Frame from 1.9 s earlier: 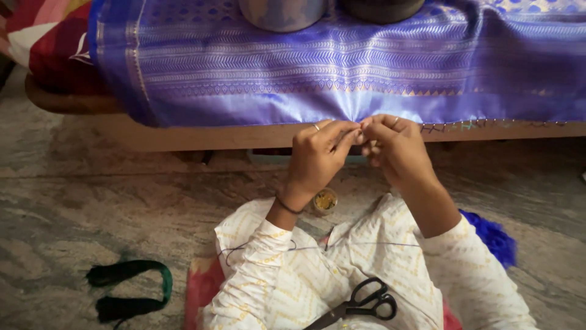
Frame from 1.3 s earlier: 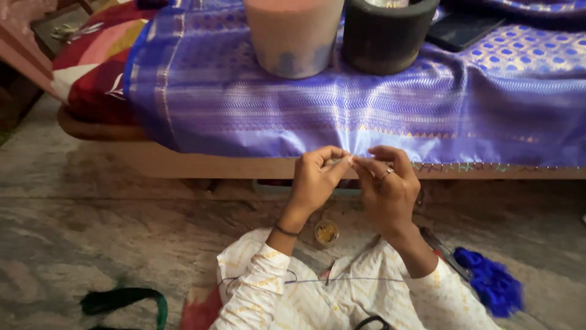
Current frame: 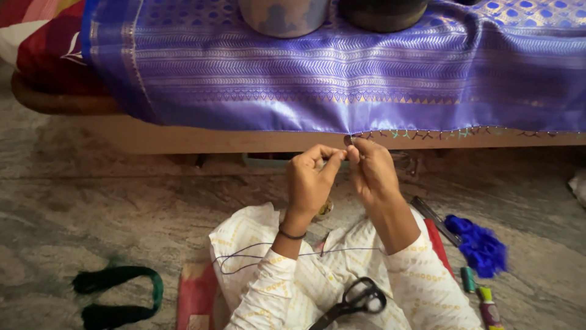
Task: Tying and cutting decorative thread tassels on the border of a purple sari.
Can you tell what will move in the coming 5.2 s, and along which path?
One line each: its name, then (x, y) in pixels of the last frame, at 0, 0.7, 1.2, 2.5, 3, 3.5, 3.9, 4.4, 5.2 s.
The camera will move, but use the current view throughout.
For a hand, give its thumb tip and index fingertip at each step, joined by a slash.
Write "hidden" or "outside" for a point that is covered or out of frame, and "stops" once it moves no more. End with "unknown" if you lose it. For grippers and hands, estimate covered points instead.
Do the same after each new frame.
black-handled scissors: (341, 308) (330, 307) (357, 317) (425, 170) (425, 173) (370, 322) (369, 311) stops
needle with green thread: (350, 143) hidden hidden (333, 138) hidden hidden hidden (326, 195) (379, 197)
left hand: (340, 152)/(339, 154) (336, 143)/(335, 147) (334, 142)/(335, 142) (327, 144)/(332, 145) (331, 146)/(333, 145) (332, 148)/(327, 141) (322, 157)/(329, 159) (305, 152)/(314, 155) (322, 200)/(316, 193)
right hand: (356, 138)/(351, 141) (363, 299)/(340, 289) (394, 320)/(383, 312) (432, 211)/(446, 193) (431, 209)/(440, 193) outside/(394, 326) (338, 212)/(336, 191) (330, 206)/(326, 202) (383, 206)/(382, 200)

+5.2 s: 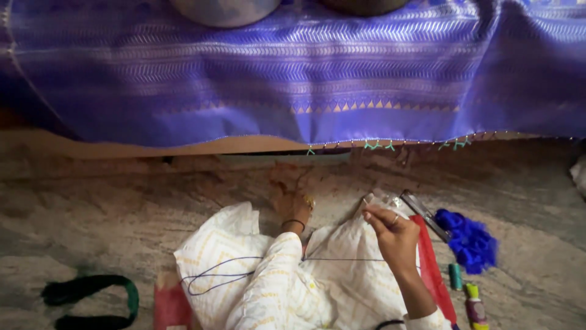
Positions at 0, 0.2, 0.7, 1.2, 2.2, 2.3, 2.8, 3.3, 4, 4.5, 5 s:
needle with green thread: (365, 204) (365, 206) (354, 201) (324, 191) (325, 195) (325, 195) (326, 184) (316, 152) (316, 155) (315, 159) (314, 161)
left hand: (308, 198)/(301, 191) (310, 196)/(303, 187) (312, 194)/(309, 190) (309, 184)/(329, 181) (312, 189)/(330, 187) (312, 189)/(329, 187) (313, 181)/(325, 179) (303, 150)/(309, 150) (307, 152)/(316, 158) (307, 153)/(312, 158) (307, 166)/(313, 159)
right hand: (369, 215)/(369, 208) (368, 217)/(367, 210) (359, 211)/(359, 204) (330, 202)/(333, 201) (331, 204)/(332, 202) (331, 205)/(333, 201) (329, 191)/(331, 187) (319, 161)/(322, 156) (321, 162)/(324, 155) (328, 167)/(332, 160) (310, 185)/(306, 181)

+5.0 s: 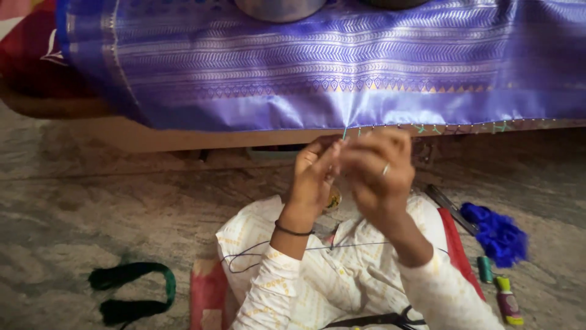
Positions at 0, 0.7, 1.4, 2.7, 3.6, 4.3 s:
needle with green thread: (344, 137) (349, 142) (336, 146) (343, 137) (344, 131) (356, 131)
left hand: (337, 145)/(341, 139) (336, 142)/(339, 141) (328, 159)/(325, 161) (333, 146)/(336, 147) (336, 133)/(345, 137) (354, 136)/(353, 129)
right hand: (343, 156)/(341, 150) (370, 157)/(359, 147) (349, 142)/(341, 140) (347, 145)/(341, 142) (348, 154)/(348, 149) (366, 129)/(364, 125)

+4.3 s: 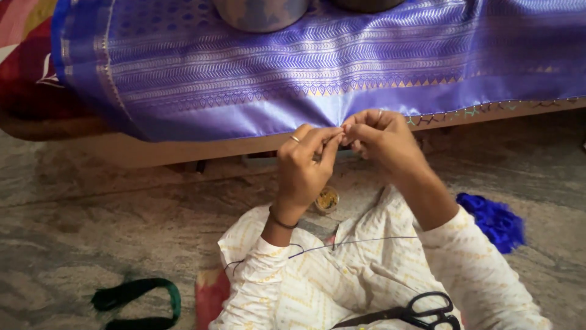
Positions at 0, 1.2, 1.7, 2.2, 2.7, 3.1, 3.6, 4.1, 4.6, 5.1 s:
needle with green thread: (342, 131) (328, 138) (327, 137) (335, 138) (329, 137) (335, 138) (325, 134) (324, 137) (327, 140) (323, 145)
left hand: (340, 135)/(338, 128) (314, 140)/(314, 138) (320, 142)/(322, 143) (330, 145)/(334, 138) (320, 143)/(320, 140) (331, 146)/(333, 137) (320, 140)/(317, 135) (315, 140)/(316, 136) (319, 144)/(320, 137) (311, 150)/(309, 149)
right hand: (352, 128)/(350, 125) (345, 140)/(340, 141) (346, 135)/(343, 136) (346, 144)/(347, 140) (338, 147)/(338, 138) (347, 148)/(347, 144) (333, 138)/(331, 133) (332, 145)/(335, 135) (335, 148)/(336, 142) (345, 142)/(342, 144)

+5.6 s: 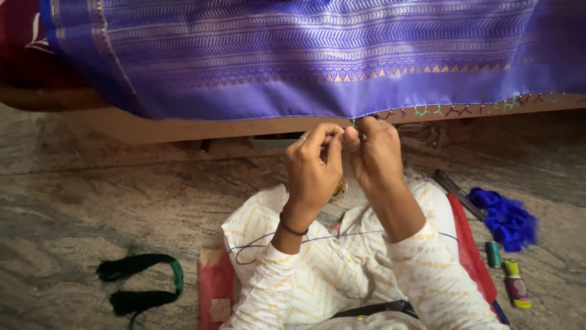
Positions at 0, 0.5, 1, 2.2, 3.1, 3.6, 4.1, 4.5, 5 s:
black-handled scissors: (385, 307) (385, 307) (385, 307) (414, 312) (465, 184) (444, 163) (448, 178) (407, 284) (373, 312)
needle with green thread: (351, 126) (340, 118) (345, 120) (338, 125) (341, 120) (337, 122) hidden hidden hidden
left hand: (339, 135)/(338, 133) (332, 122)/(335, 119) (336, 124)/(339, 124) (333, 119)/(340, 117) (335, 125)/(341, 124) (333, 129)/(341, 125) (329, 128)/(331, 123) (334, 118)/(334, 118) (352, 119)/(349, 113)
right hand: (363, 116)/(359, 125) (354, 122)/(351, 112) (350, 120)/(350, 120) (441, 327)/(431, 314) (462, 218)/(480, 202) (439, 197)/(463, 185) (444, 208)/(461, 197) (421, 311)/(423, 293) (412, 319)/(400, 311)

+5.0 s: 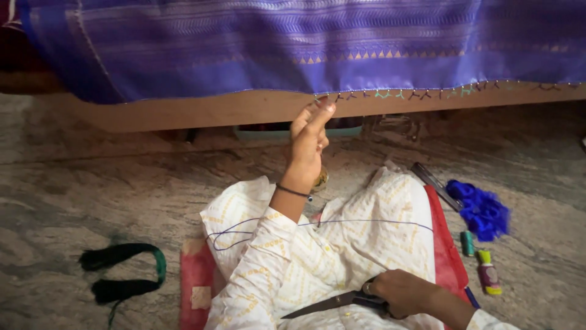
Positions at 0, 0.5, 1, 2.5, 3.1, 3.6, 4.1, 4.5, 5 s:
black-handled scissors: (352, 298) (353, 296) (339, 286) stops
left hand: (329, 109)/(326, 104) (323, 103)/(324, 108) (327, 103)/(325, 106) (327, 111)/(329, 108) (326, 109)/(330, 111) (313, 101)/(316, 100) (314, 108)/(319, 109) (313, 107)/(316, 107) (318, 108)/(323, 106)
right hand: (389, 305)/(378, 298) (391, 306)/(376, 299) (357, 191)/(355, 177) (337, 113)/(336, 109) (340, 110)/(340, 110) (345, 112)/(345, 112) (329, 112)/(328, 110) stops

